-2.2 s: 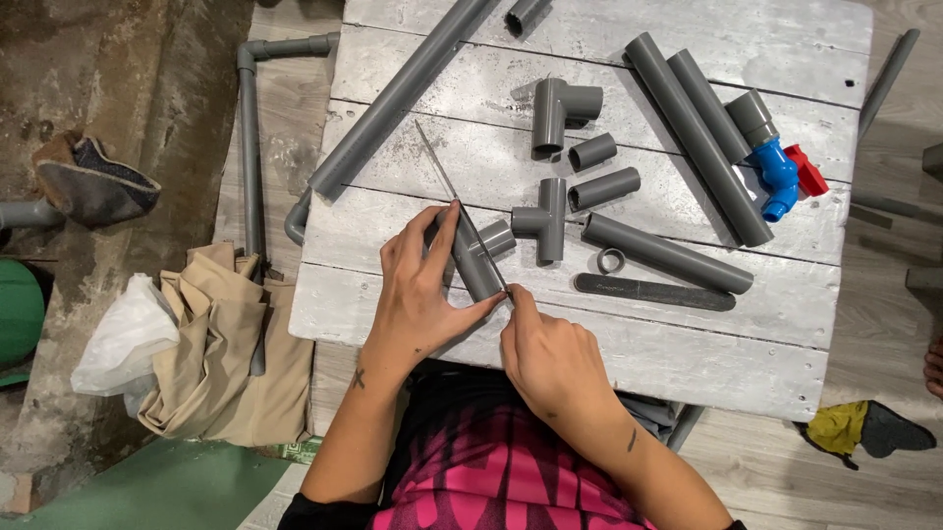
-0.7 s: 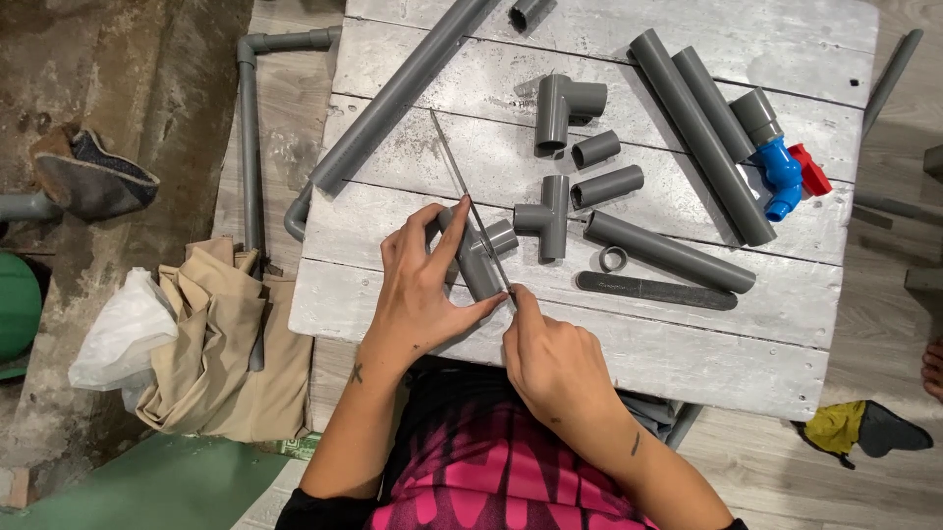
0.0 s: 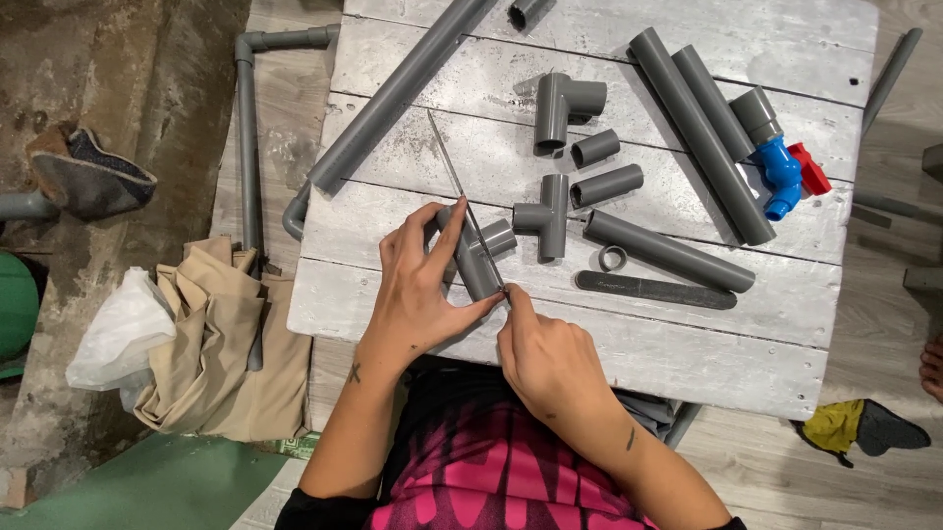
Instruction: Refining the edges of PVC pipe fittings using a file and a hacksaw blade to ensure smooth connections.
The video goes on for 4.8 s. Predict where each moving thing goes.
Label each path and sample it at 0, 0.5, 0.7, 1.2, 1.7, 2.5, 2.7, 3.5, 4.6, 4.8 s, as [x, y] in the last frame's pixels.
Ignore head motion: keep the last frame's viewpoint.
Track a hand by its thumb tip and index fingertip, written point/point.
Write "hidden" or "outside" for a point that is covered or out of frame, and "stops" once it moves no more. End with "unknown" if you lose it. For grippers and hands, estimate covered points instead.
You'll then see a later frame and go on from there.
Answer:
right hand: [509, 328]/[516, 286] [510, 332]/[518, 287] [509, 331]/[521, 285] [529, 329]/[525, 294] [527, 329]/[524, 303] [517, 328]/[525, 320] [517, 328]/[527, 322] [523, 315]/[521, 311] [513, 296]/[516, 324] [519, 301]/[525, 321]

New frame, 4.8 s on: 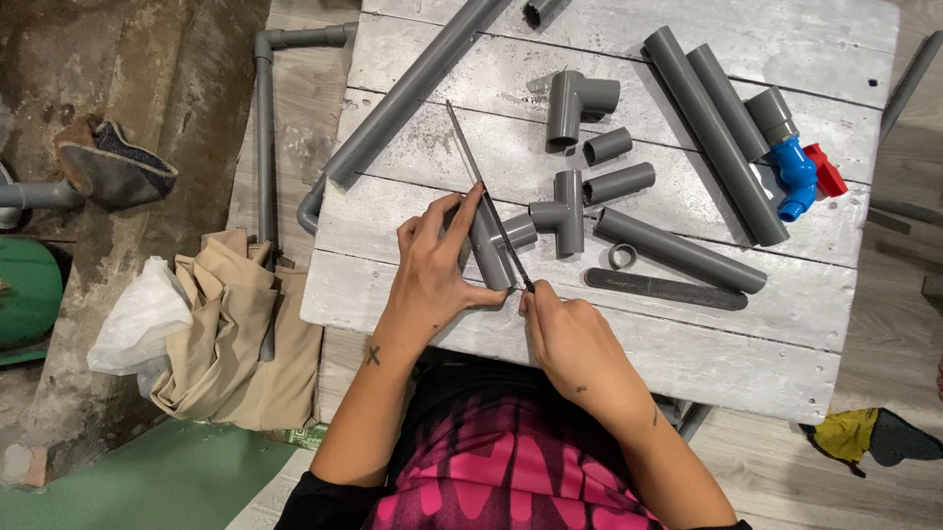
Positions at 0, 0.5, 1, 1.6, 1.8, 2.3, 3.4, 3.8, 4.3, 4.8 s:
gray PVC tee fitting: [495, 243] [496, 241] [492, 237] [490, 231] [490, 229] [491, 230] [490, 229] [487, 221] [482, 201] [476, 198]
hacksaw blade with black handle: [488, 196] [482, 197] [479, 191] [477, 177] [476, 174] [478, 178] [476, 180] [470, 178] [445, 127] [440, 134]
left hand: [510, 292]/[480, 183] [511, 287]/[473, 183] [511, 282]/[474, 177] [507, 277]/[475, 169] [506, 274]/[476, 167] [511, 281]/[476, 171] [511, 281]/[467, 178] [506, 259]/[463, 175] [501, 231]/[473, 171] [474, 208]/[476, 168]
right hand: [527, 298]/[533, 318] [531, 303]/[541, 318] [532, 300]/[535, 310] [527, 293]/[530, 297] [528, 291]/[530, 293] [530, 290]/[531, 291] [527, 279]/[531, 289] [515, 276]/[522, 285] [499, 243]/[511, 257] [504, 252]/[503, 250]

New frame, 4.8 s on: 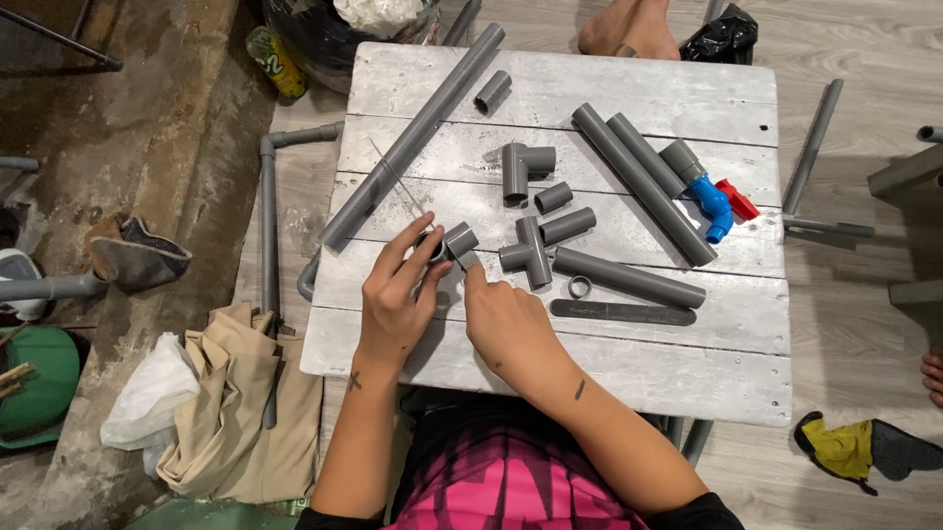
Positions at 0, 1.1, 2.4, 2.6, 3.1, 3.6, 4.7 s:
hacksaw blade with black handle: [420, 208] [429, 232] [427, 250] [408, 202] [408, 205] [420, 246] [417, 247]
left hand: [448, 257]/[444, 224] [449, 199]/[461, 206] [455, 200]/[460, 209] [454, 203]/[463, 213] [454, 205]/[461, 214] [451, 210]/[461, 218] [449, 214]/[459, 220]
right hand: [480, 294]/[481, 295] [481, 310]/[484, 310] [488, 335]/[484, 323] [460, 295]/[458, 291] [459, 299]/[457, 294] [483, 333]/[479, 329] [484, 335]/[481, 320]

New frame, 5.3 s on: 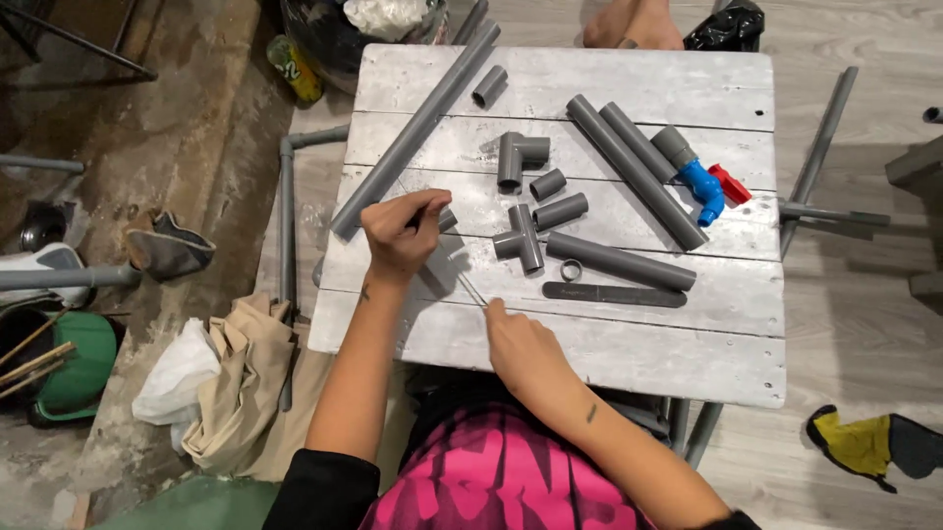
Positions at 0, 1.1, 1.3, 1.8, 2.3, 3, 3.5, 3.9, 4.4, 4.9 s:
hacksaw blade with black handle: [438, 247] [415, 212] [403, 195] [410, 198] [408, 202] [432, 236] [415, 213] [408, 197] [449, 243] [474, 263]
left hand: [443, 188]/[450, 198] [438, 183]/[434, 218] [428, 182]/[429, 219] [427, 180]/[429, 219] [427, 179]/[428, 220] [426, 183]/[419, 223] [425, 179]/[421, 221] [434, 181]/[426, 223] [441, 193]/[437, 216] [444, 191]/[439, 214]
right hand: [506, 329]/[500, 315] [481, 285]/[478, 283] [468, 277]/[467, 270] [474, 278]/[473, 273] [477, 276]/[475, 271] [498, 312]/[498, 298] [480, 291]/[482, 280] [466, 273]/[474, 276] [511, 322]/[520, 309] [539, 354]/[547, 340]

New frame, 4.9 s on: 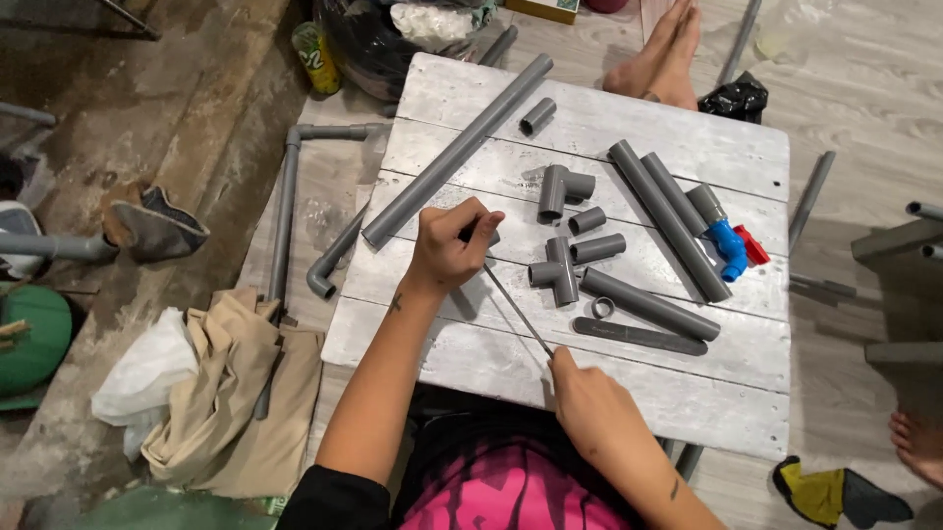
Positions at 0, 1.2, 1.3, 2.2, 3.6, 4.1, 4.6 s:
hacksaw blade with black handle: [500, 286] [511, 295] [495, 273] [438, 207] [442, 206] [496, 279] [478, 262]
left hand: [504, 214]/[493, 235] [510, 217]/[497, 237] [508, 218]/[495, 238] [496, 210]/[477, 247] [500, 211]/[476, 251] [505, 220]/[491, 244] [497, 207]/[475, 248]
right hand: [557, 384]/[564, 372] [564, 389]/[575, 392] [549, 375]/[556, 359] [494, 285]/[495, 282] [493, 284]/[493, 275] [541, 373]/[555, 368] [524, 346]/[527, 333]

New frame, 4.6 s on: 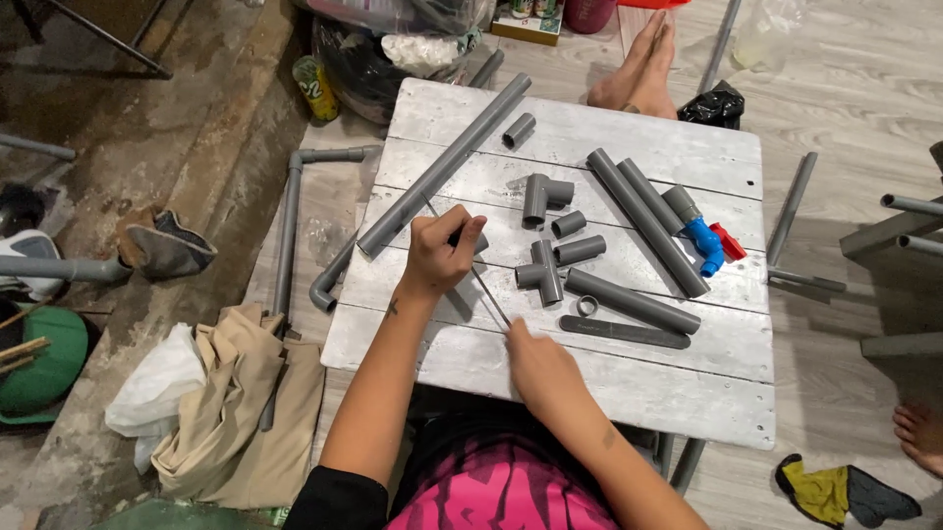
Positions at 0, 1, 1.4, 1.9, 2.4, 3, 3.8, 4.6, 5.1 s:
gray PVC tee fitting: [474, 243] [472, 242] [471, 244] [466, 243] [466, 239] [471, 266] [464, 315] [493, 313] [520, 322]
hacksaw blade with black handle: [469, 265] [490, 290] [427, 216] [474, 278] [499, 302] [552, 306] [594, 280] [602, 273] [606, 272]
left hand: [483, 208]/[463, 247] [485, 215]/[473, 242] [477, 210]/[461, 248] [474, 207]/[456, 247] [473, 210]/[461, 239] [372, 189]/[398, 220] [402, 182]/[405, 225] [421, 182]/[425, 225] [429, 188]/[437, 234]
right hand: [514, 343]/[517, 332] [540, 380]/[550, 381] [481, 285]/[479, 274] [528, 345]/[533, 345] [554, 387]/[559, 365] [603, 390]/[595, 401] [612, 375]/[604, 385] stops

